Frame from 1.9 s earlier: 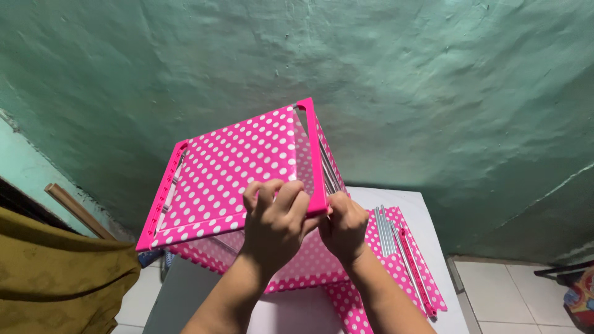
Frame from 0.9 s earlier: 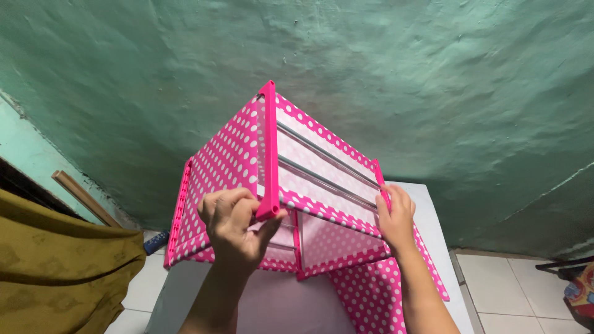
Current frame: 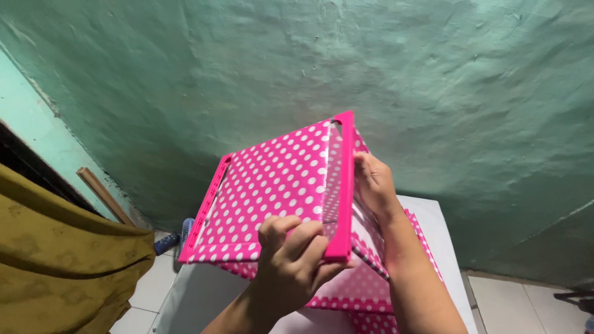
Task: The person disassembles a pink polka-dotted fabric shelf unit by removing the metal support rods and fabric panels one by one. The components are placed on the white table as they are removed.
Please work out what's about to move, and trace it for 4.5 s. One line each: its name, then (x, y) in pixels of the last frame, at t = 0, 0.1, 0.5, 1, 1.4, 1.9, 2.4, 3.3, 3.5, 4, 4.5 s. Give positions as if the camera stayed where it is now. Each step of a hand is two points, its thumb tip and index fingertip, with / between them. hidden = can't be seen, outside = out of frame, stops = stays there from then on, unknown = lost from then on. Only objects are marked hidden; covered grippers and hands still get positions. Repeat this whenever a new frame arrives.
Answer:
pink polka-dotted fabric shelf unit: (292, 212) (293, 203) (308, 207) (310, 215) (332, 211) (335, 200) (327, 198) (351, 218) (351, 210) (349, 213) (346, 230)
left hand: (351, 266)/(325, 238) (338, 266)/(310, 227) (225, 207)/(210, 184) (265, 189)/(261, 172) (339, 198)/(319, 168) (276, 254)/(249, 224) (243, 261)/(223, 231) (255, 250)/(242, 220) (239, 250)/(239, 211) (261, 192)/(257, 183) (258, 210)/(252, 193)
right hand: (361, 157)/(347, 161) (378, 151)/(361, 155) (404, 172)/(395, 170) (462, 174)/(466, 159) (334, 172)/(356, 149) (380, 134)/(405, 157) (439, 143)/(439, 166) (489, 207)/(476, 226) (483, 219)/(467, 235) (468, 226)/(453, 235) (429, 164)/(432, 167)

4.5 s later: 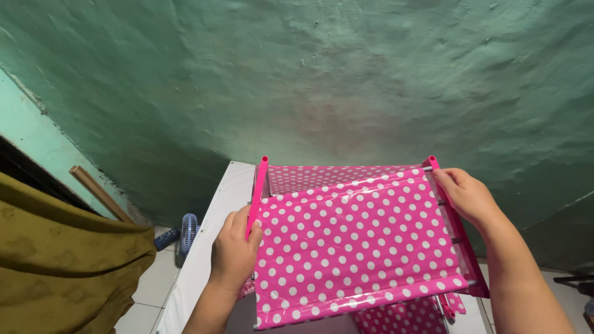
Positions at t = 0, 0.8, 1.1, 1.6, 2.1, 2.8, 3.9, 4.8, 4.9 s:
pink polka-dotted fabric shelf unit: (353, 243) (352, 222) (345, 223) (343, 224) (342, 229) (331, 225) (302, 208) (329, 228) (332, 226)
left hand: (259, 224)/(252, 206) (310, 246)/(304, 213) (405, 281)/(410, 264) (403, 266)/(403, 262) (398, 264)/(395, 261) (393, 255)/(393, 250) (248, 190)/(255, 171) outside/(374, 330) outside
right hand: (439, 171)/(441, 174) (437, 198)/(431, 194) (468, 250)/(464, 253) (468, 255)/(464, 263) (465, 259)/(460, 264) (440, 250)/(434, 258) (398, 300)/(393, 293) (387, 290)/(394, 297) (389, 280)/(394, 288)

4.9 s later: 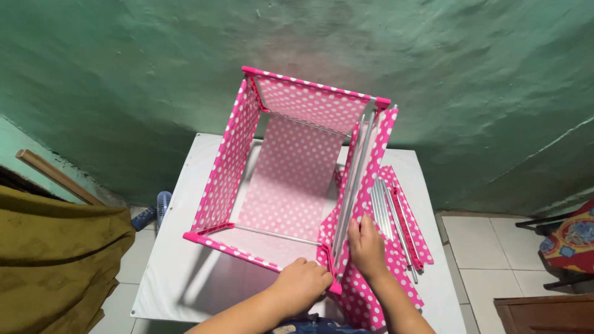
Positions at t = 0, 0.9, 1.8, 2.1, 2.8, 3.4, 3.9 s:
pink polka-dotted fabric shelf unit: (295, 178) (282, 180) (288, 181) (286, 177) (254, 185) (255, 177) (261, 177)
left hand: (328, 299)/(327, 283) (331, 283)/(331, 279) (346, 286)/(339, 277) (333, 276)/(336, 269) (279, 256)/(268, 252) (285, 265)/(275, 266) (284, 261)/(275, 262)
right hand: (352, 222)/(358, 230) (356, 188)/(363, 198) (363, 161)/(373, 171) (340, 232)/(344, 225) (270, 234)/(282, 237) (273, 236)/(288, 243) (275, 234)/(291, 243)

